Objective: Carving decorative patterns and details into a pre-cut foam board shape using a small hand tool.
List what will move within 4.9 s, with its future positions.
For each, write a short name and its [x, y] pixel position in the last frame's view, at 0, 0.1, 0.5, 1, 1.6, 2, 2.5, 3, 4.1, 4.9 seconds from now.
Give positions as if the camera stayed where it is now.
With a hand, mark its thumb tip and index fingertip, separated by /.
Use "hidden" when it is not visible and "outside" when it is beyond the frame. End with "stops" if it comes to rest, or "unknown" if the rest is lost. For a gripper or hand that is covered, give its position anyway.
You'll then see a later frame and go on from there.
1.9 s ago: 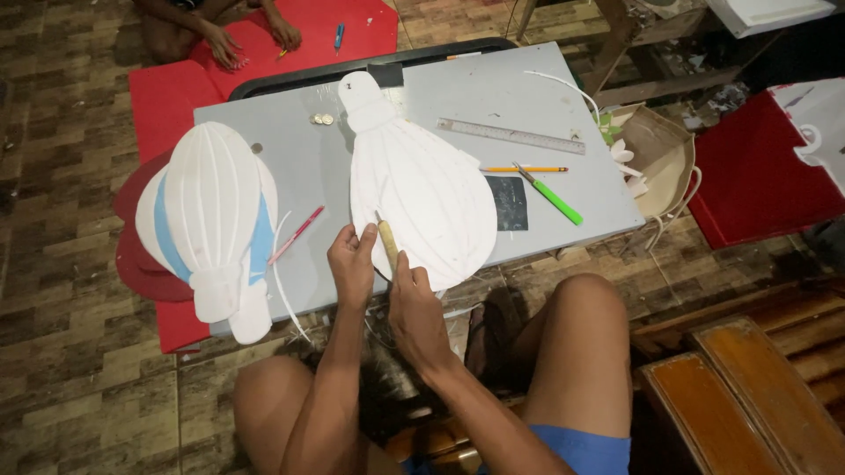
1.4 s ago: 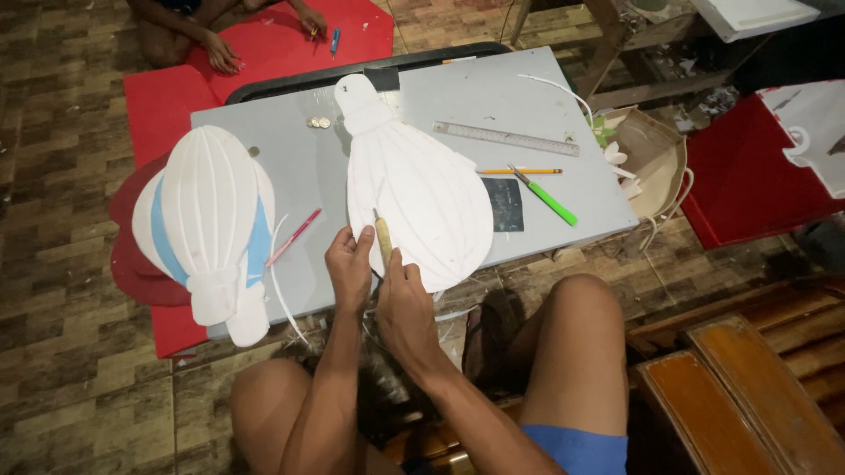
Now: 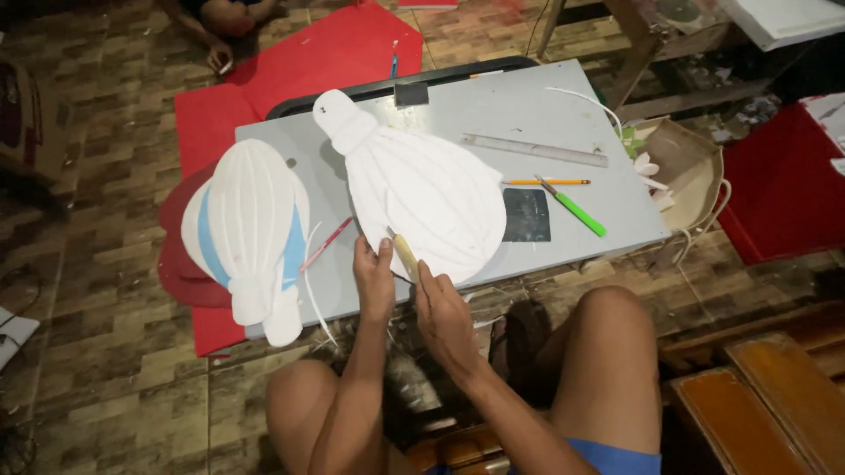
white foam hot-air balloon cutout: [419, 195] [417, 195] [417, 195] [417, 194] [419, 196] [418, 196] [426, 199] [441, 211] stops
wooden-handled carving tool: [407, 259] [402, 254] [402, 253] [407, 254] [420, 264] [435, 274] [486, 265] [419, 202] [451, 269] [436, 269]
right hand: [421, 289]/[421, 257] [413, 286]/[409, 258] [408, 280]/[413, 248] [412, 277]/[421, 246] [434, 300]/[428, 272] [449, 314]/[445, 284] [491, 292]/[494, 273] [434, 228]/[429, 203] [474, 292]/[466, 275] [458, 291]/[447, 275]

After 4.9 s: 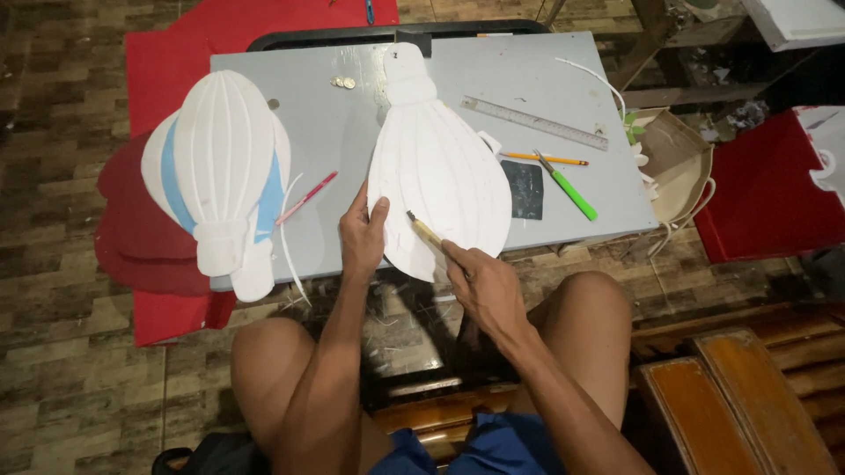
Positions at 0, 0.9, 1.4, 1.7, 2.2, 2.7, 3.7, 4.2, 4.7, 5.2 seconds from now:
wooden-handled carving tool: [430, 236] [433, 244] [438, 252] [441, 258] [435, 248] [437, 254] [418, 242] [411, 237] stops
right hand: [452, 261]/[442, 244] [451, 275]/[441, 255] [457, 284]/[447, 260] [458, 290]/[440, 283] [458, 281]/[443, 259] [457, 287]/[449, 266] [424, 282]/[432, 247] [412, 279]/[422, 236] stops

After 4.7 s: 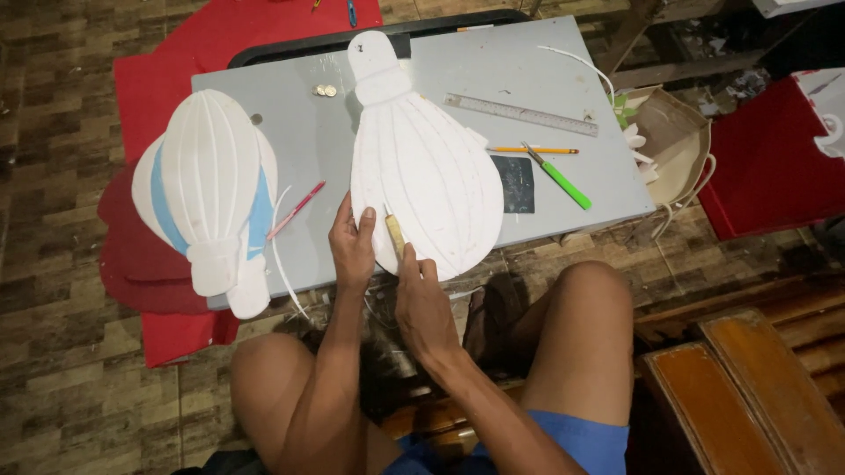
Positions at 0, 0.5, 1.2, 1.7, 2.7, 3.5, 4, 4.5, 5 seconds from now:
white foam hot-air balloon cutout: [420, 170] [420, 171] [419, 171] [421, 171] [418, 171] [476, 143] [462, 133] [452, 126] [375, 113]
wooden-handled carving tool: [397, 239] [398, 239] [413, 259] [405, 241] [487, 236] [545, 206] [520, 201] [511, 199] [489, 187]
left hand: [370, 211]/[355, 189] [369, 210]/[354, 189] [368, 211]/[354, 189] [371, 211]/[356, 189] [363, 202]/[350, 181] [431, 226]/[363, 154] [409, 208]/[355, 142] [401, 164]/[357, 142] [297, 170]/[267, 159]
right hand: [404, 279]/[407, 241] [406, 284]/[409, 243] [430, 275]/[414, 305] [412, 273]/[415, 239] [472, 262]/[480, 245] [524, 222]/[538, 209] [496, 214]/[506, 204] [490, 216]/[498, 204] [481, 202]/[494, 196]

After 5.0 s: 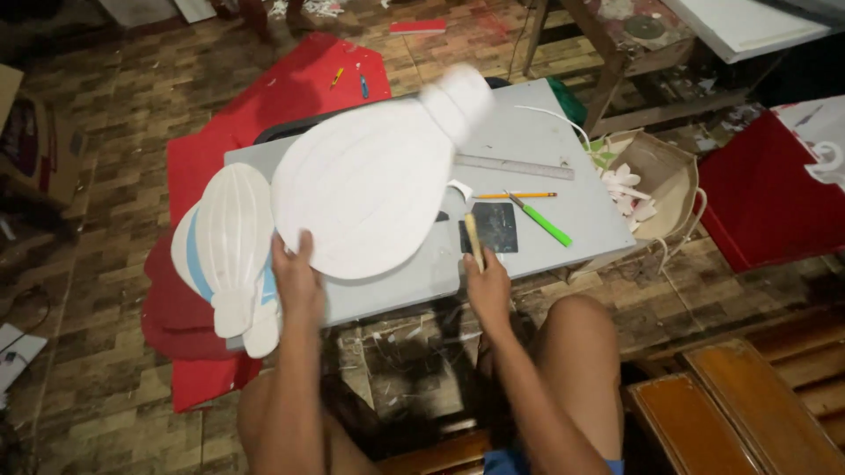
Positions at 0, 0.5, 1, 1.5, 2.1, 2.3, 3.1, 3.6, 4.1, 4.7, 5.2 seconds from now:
white foam hot-air balloon cutout: [371, 182] [377, 235] [414, 243] [383, 272] stops
wooden-handled carving tool: [474, 240] [464, 239] [454, 239] [443, 238] stops
dark sandpaper sheet: [492, 227] [492, 227] [492, 227] [492, 227] [512, 230] [519, 232] [476, 326] [488, 326] [499, 260] [505, 191] [505, 191]
small dark sandpaper scrap: hidden hidden hidden hidden hidden hidden hidden hidden [578, 256] [522, 283] [462, 275]
left hand: [306, 231]/[283, 223] [292, 161]/[292, 156] [326, 170]/[313, 162] [339, 259]/[333, 245] [348, 260]/[342, 248] [349, 259]/[336, 248] [478, 307]/[476, 305] [484, 299]/[478, 309] [482, 244]/[479, 247] [523, 296]/[524, 283] [459, 282]/[464, 279]
right hand: [468, 253]/[484, 247] [481, 239]/[486, 237] [458, 251]/[464, 239] [488, 227]/[515, 214] [522, 219]/[534, 217] [534, 222]/[553, 210] [487, 299]/[488, 289] [494, 284]/[498, 294] [607, 222]/[593, 224] [523, 290]/[523, 284] [468, 277]/[466, 270]

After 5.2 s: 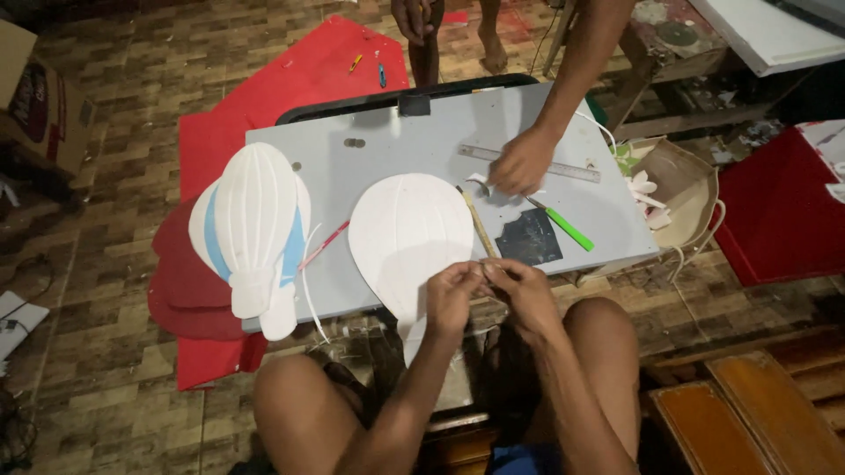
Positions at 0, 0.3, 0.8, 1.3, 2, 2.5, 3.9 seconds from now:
white foam hot-air balloon cutout: [411, 257] [411, 254] [406, 248] [401, 244] stops
small dark sandpaper scrap: [481, 265] [467, 230] [438, 184] [421, 167] [422, 172] [434, 184] [434, 179]
left hand: [478, 272]/[482, 269] [401, 221]/[369, 205] [412, 225]/[382, 209] stops
right hand: [488, 267]/[485, 260] [463, 228]/[465, 226] [439, 188]/[437, 185] [417, 174]/[418, 173] [422, 181]/[423, 179] [433, 194]/[437, 193] [432, 191]/[435, 186]

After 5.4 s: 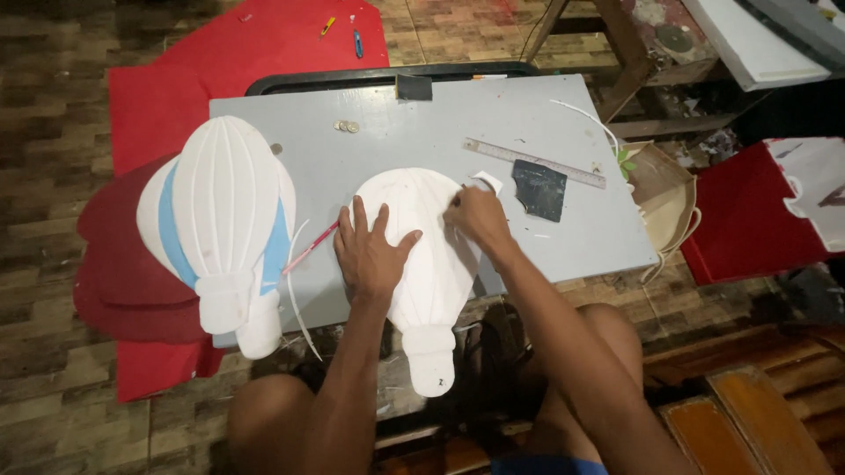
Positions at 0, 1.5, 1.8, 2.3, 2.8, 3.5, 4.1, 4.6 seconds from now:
small dark sandpaper scrap: [452, 205] [478, 232] [452, 218] [467, 219] [452, 201] [439, 179] [441, 183] [454, 252]
right hand: [449, 215]/[452, 213] [479, 235]/[480, 236] [452, 226]/[454, 222] [463, 224]/[465, 227] [452, 208]/[454, 205] [440, 183]/[441, 181] [439, 194]/[441, 190] [454, 257]/[460, 259]

